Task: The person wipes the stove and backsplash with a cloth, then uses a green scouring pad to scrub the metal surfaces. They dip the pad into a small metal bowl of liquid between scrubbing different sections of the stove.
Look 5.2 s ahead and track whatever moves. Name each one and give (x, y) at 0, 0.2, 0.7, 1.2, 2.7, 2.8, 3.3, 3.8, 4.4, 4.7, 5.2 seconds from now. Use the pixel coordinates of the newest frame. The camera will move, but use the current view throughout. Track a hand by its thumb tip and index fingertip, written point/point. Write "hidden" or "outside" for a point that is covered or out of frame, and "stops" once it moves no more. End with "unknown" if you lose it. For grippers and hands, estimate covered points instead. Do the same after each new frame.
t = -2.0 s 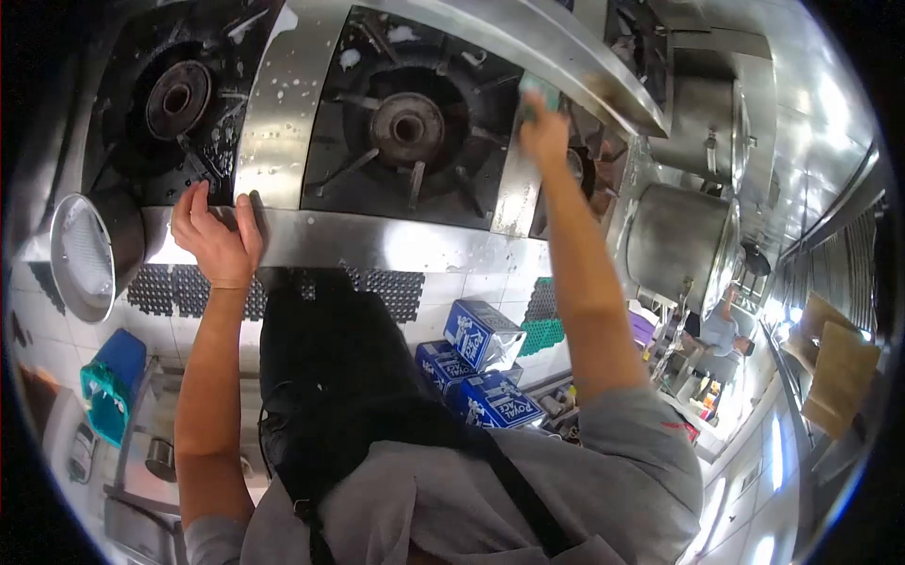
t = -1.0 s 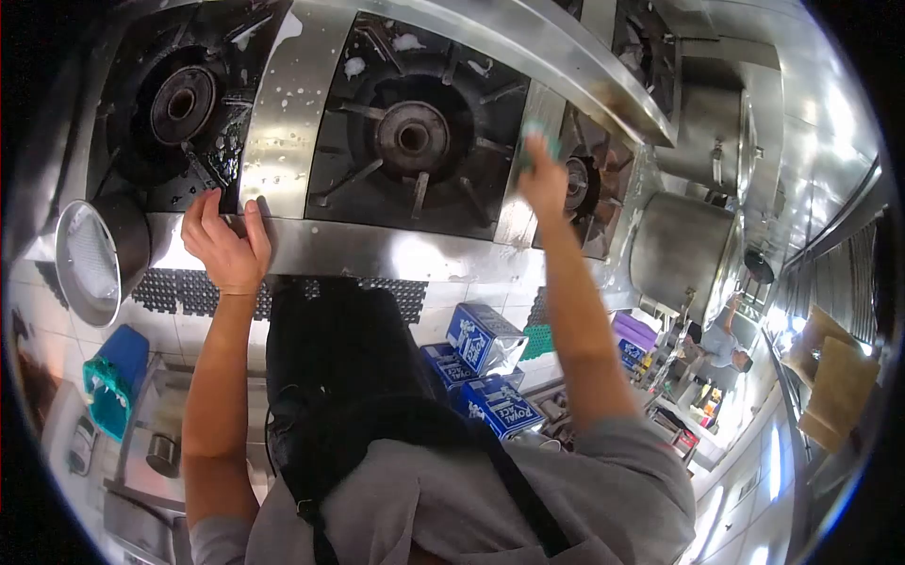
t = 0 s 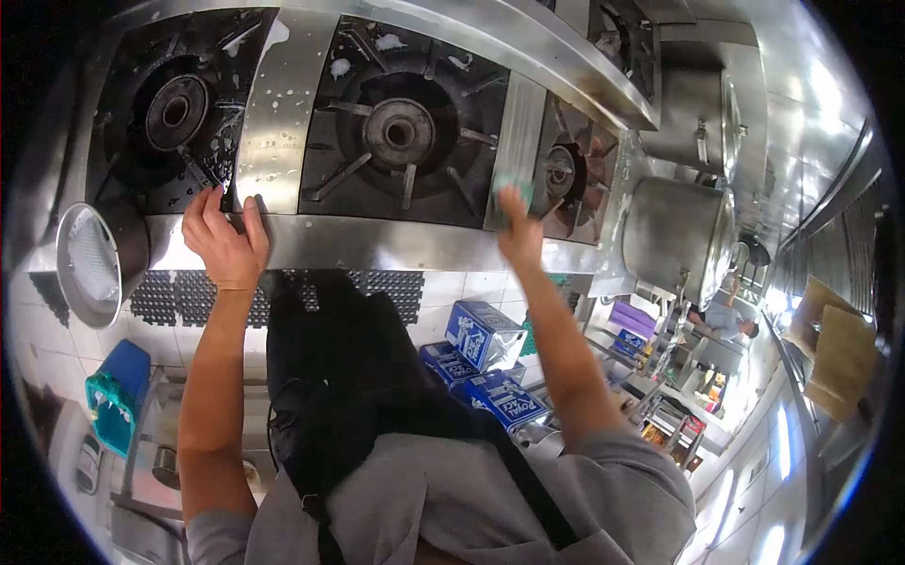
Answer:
green scouring pad: (512, 196) (516, 180) (506, 234) (522, 150) (521, 195) (530, 126) (514, 216) (523, 171) (503, 189) (525, 120) (516, 145)
right hand: (510, 229)/(501, 189) (510, 214)/(505, 171) (504, 264)/(495, 226) (516, 190)/(513, 148) (517, 228)/(513, 186) (528, 155)/(526, 121) (514, 242)/(513, 200) (519, 208)/(514, 168) (502, 219)/(497, 179) (517, 150)/(518, 122) (510, 175)/(506, 140)

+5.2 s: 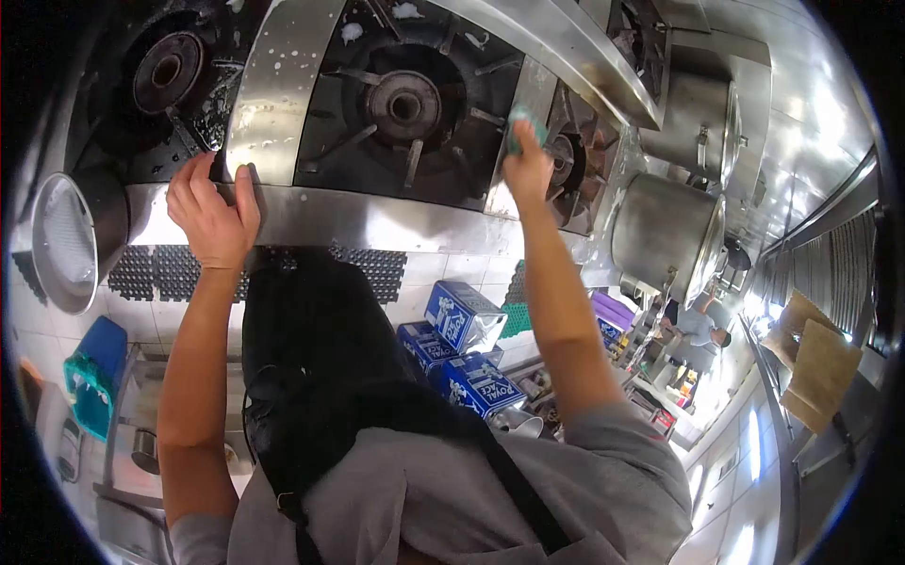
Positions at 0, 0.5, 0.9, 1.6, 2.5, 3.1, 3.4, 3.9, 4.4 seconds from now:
green scouring pad: (525, 130) (527, 120) (515, 158) (541, 77) (498, 226) (28, 284) (46, 237) (31, 241) (192, 382)
left hand: (240, 167)/(211, 148) (242, 165)/(210, 150) (242, 167)/(208, 151) (242, 163)/(211, 146) (244, 177)/(218, 162) (91, 367)/(91, 363) (67, 395)/(70, 393) (68, 382)/(71, 381) (160, 424)/(140, 385)
right hand: (515, 160)/(515, 124) (516, 150)/(517, 115) (504, 188)/(506, 153) (530, 102)/(531, 72) (485, 248)/(494, 222) (43, 299)/(35, 283) (58, 266)/(58, 248) (34, 256)/(31, 235) (240, 346)/(191, 331)

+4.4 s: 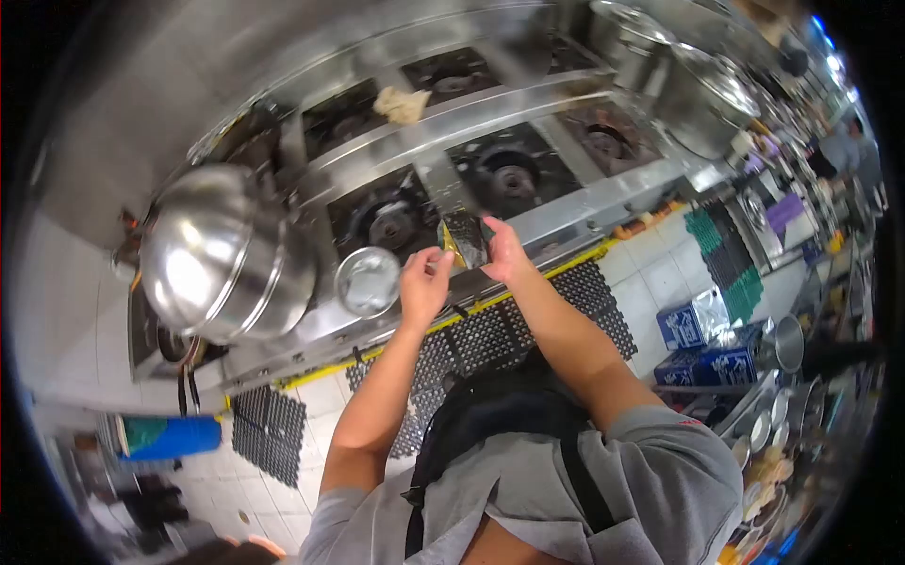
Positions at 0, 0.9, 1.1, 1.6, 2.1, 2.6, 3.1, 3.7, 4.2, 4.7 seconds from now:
green scouring pad: (465, 239) (651, 175) (638, 156) (607, 89) (533, 110) (554, 109) (590, 99) (587, 100) (553, 107) (553, 107)
left hand: (450, 256)/(439, 252) (646, 189)/(638, 170) (635, 160)/(627, 146) (513, 205)/(498, 209) (498, 222)/(485, 247) (502, 214)/(487, 232) stops
right hand: (481, 215)/(461, 219) (660, 169)/(649, 167) (643, 148)/(635, 147) (620, 93)/(606, 86) (546, 115)/(532, 114) (563, 115)/(549, 112) (592, 103)/(586, 101) (597, 102)/(586, 99) (563, 112)/(551, 106) (563, 111)/(552, 108)

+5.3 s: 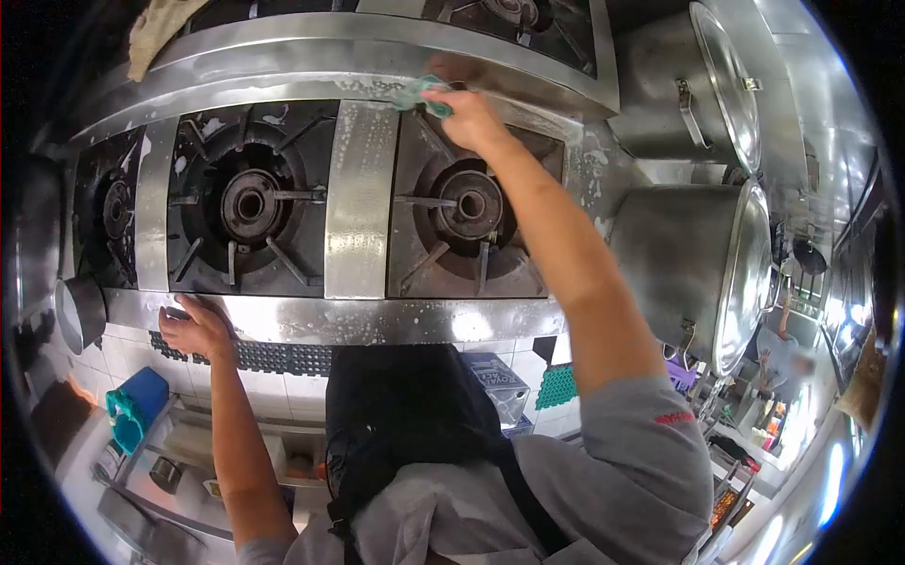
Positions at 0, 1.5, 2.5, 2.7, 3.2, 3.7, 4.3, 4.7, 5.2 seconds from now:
green scouring pad: (424, 96) (440, 96) (454, 100) (495, 112) (436, 95) (419, 92) (465, 102) (443, 95) (504, 110)
right hand: (456, 119)/(431, 94) (468, 115)/(449, 94) (468, 122)/(450, 97) (497, 123)/(488, 104) (457, 119)/(439, 97) (425, 110)/(420, 95) (479, 117)/(457, 97) (440, 109)/(438, 89) (509, 127)/(503, 105)

